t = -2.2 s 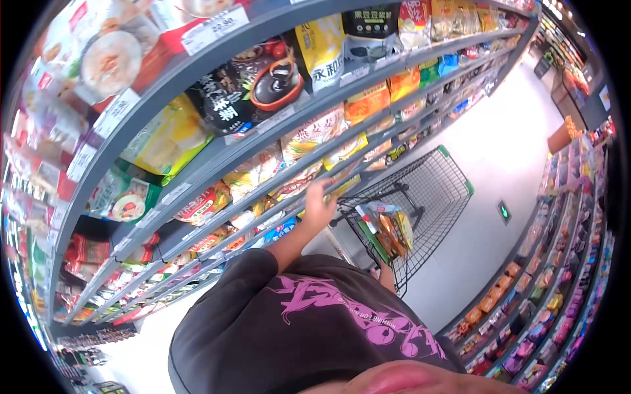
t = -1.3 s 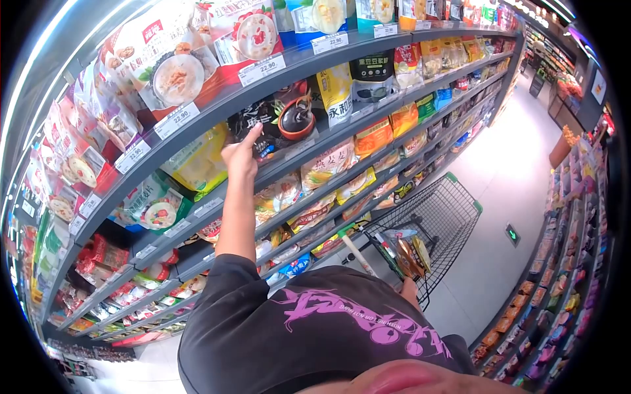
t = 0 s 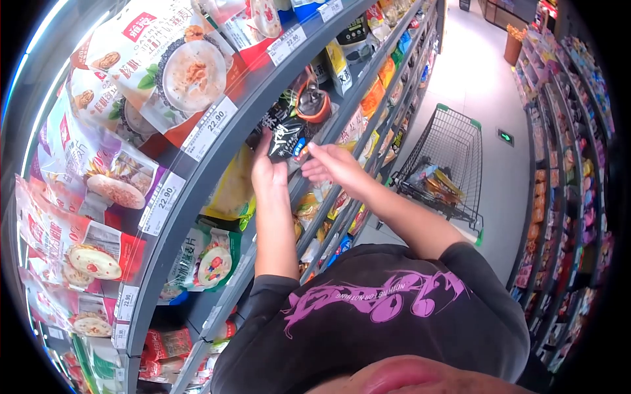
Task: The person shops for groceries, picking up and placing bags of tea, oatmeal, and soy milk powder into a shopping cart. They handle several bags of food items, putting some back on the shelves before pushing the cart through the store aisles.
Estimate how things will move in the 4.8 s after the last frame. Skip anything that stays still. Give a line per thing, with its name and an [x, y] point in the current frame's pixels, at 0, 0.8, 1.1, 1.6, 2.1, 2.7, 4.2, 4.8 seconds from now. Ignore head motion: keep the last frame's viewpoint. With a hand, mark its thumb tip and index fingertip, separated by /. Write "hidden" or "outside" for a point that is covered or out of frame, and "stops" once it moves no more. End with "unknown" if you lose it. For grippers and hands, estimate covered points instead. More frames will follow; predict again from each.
wire shopping cart with green trim: [442, 169] [442, 169] [442, 169] [442, 169] [439, 176] [442, 169] [449, 126] [448, 127]
black sesame paste bag: [296, 116] [339, 124] [444, 200] [453, 189] [442, 135] [429, 164] [437, 120] [437, 120]
left hand: [267, 129]/[261, 122] [345, 170]/[342, 156] [408, 213]/[417, 195] [442, 191]/[457, 177] [406, 178]/[390, 172] [405, 176]/[391, 167] [409, 118]/[401, 110] [332, 62]/[318, 67]
right hand: [312, 145]/[310, 155] [369, 201]/[374, 200] [482, 199]/[446, 194] [477, 186]/[470, 184] [455, 139]/[454, 128] [436, 166]/[437, 157] [459, 165]/[462, 167] [462, 159]/[465, 158]

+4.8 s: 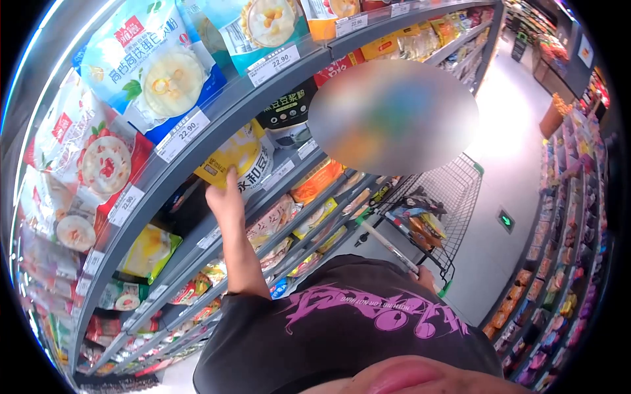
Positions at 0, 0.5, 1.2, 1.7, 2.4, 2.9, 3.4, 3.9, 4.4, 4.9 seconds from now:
wire shopping cart with green trim: [426, 215] [433, 205] [435, 204] [451, 210] [451, 210] [443, 200] [451, 196] [429, 207] [415, 204] [418, 209]
yellow and white soy milk powder bag: [239, 160] [211, 180] [272, 176] [391, 256] [440, 234] [452, 193] stops
yellow and white soy milk powder bag: [228, 141] [228, 141] [228, 141] [228, 141] [228, 141] [228, 141] [234, 139] [246, 144] [244, 157] [243, 142]
left hand: [228, 169]/[219, 167] [197, 189]/[202, 181] [265, 200]/[267, 195] [397, 237]/[403, 231] [370, 209]/[368, 195] [284, 158]/[246, 155] [251, 134]/[220, 142] [234, 136]/[207, 134] [218, 151]/[211, 146] [268, 149]/[242, 136]
right hand: [408, 273]/[416, 270] [417, 268]/[421, 262] [423, 264]/[426, 254] [431, 254]/[427, 244] [461, 234]/[461, 236] [459, 235]/[465, 237] [457, 249]/[460, 249] [437, 269]/[443, 263] [410, 263]/[411, 258] [405, 279]/[405, 276]

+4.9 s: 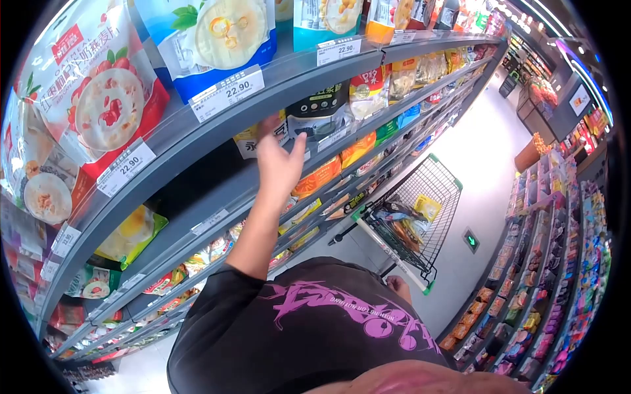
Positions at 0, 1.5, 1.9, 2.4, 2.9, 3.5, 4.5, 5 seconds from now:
wire shopping cart with green trim: [412, 217] [441, 207] [441, 207] [451, 193] [460, 178] [465, 155] [472, 153] [510, 133]
black and grey soy milk powder bag: [319, 112] [445, 242] [450, 221] [453, 193] stops
blue oatmeal bag with red label: hidden [433, 98] [433, 98] [433, 98] [433, 98] [433, 98] [428, 102] [453, 118]
left hand: [299, 133]/[274, 114] [386, 239]/[384, 213] [386, 247]/[377, 222] [402, 232]/[390, 216] [422, 207]/[410, 193] [434, 175]/[427, 163] [441, 107]/[441, 106] [476, 109]/[476, 105]
right hand: [389, 282]/[388, 280] [454, 249]/[450, 258] [457, 226]/[456, 231] [436, 252]/[442, 245] [453, 229]/[456, 221] [455, 203]/[459, 200] [461, 195]/[459, 195] [499, 151]/[504, 143]

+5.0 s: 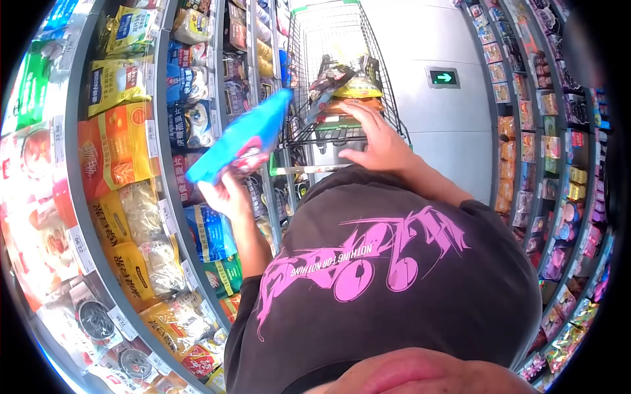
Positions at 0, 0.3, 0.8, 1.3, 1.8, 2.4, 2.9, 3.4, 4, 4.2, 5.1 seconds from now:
wire shopping cart with green trim: [338, 84] [338, 84] [328, 65] [321, 63] [318, 61] [302, 30] [299, 13] [298, 2] [298, 6] [297, 8] [299, 3]
blue oatmeal bag with red label: [242, 141] [333, 126] [355, 102] [365, 55] stops
left hand: [225, 164]/[216, 159] [317, 130]/[317, 121] [315, 171]/[287, 149] [322, 158]/[295, 150] [321, 142]/[295, 136] [309, 109]/[289, 110] [306, 99]/[294, 103] [304, 92]/[290, 97] stops
right hand: [347, 152]/[343, 110] [351, 121]/[342, 108] [365, 105]/[365, 102] [382, 126]/[382, 110] [382, 114]/[383, 101] [387, 78]/[401, 67] [388, 63]/[400, 67] [384, 54]/[396, 60] stops

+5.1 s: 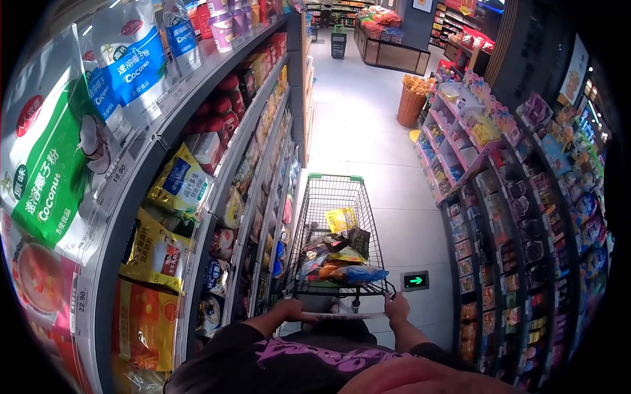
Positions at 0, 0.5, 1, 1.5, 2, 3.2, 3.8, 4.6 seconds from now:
wire shopping cart with green trim: [337, 239] [339, 243] [333, 244] [319, 253] [319, 254] [323, 245] stops
right hand: [387, 294]/[395, 299] [387, 297]/[395, 301] [385, 294]/[394, 297] [375, 304]/[391, 293] [368, 312]/[385, 297] [371, 308]/[382, 302] [372, 304]/[382, 299] [375, 300]/[384, 296]

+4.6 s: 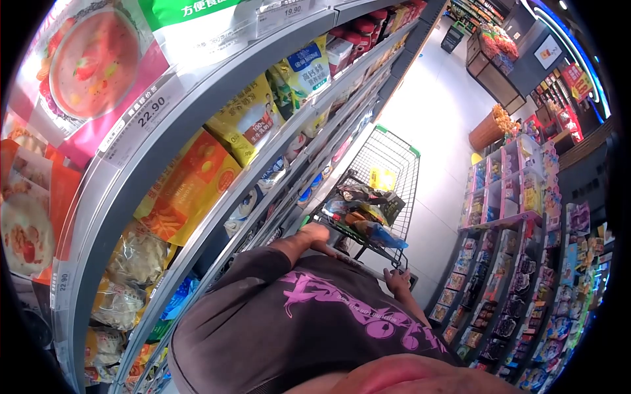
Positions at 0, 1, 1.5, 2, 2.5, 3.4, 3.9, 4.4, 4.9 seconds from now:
wire shopping cart with green trim: [372, 197] [375, 195] [370, 195] [367, 192] [368, 188] [392, 178] [399, 168] [402, 157] [420, 143]
yellow Nestle milk powder bag: [246, 120] [246, 120] [246, 120] [246, 120] [256, 115] [410, 189] [371, 176] [388, 165] [388, 165]
left hand: [333, 257]/[320, 242] [332, 259]/[319, 244] [332, 255]/[318, 243] [328, 251]/[319, 240] [326, 249]/[319, 239] [340, 233]/[329, 225] [364, 222]/[345, 214] [367, 211]/[349, 201] [349, 99]/[335, 86]
right hand: [385, 271]/[391, 272] [383, 274]/[391, 276] [383, 267]/[395, 267] [254, 145]/[285, 88] [272, 122]/[273, 105] [409, 199]/[409, 199] [369, 186]/[372, 188] [382, 193]/[382, 192] [386, 197]/[382, 192]

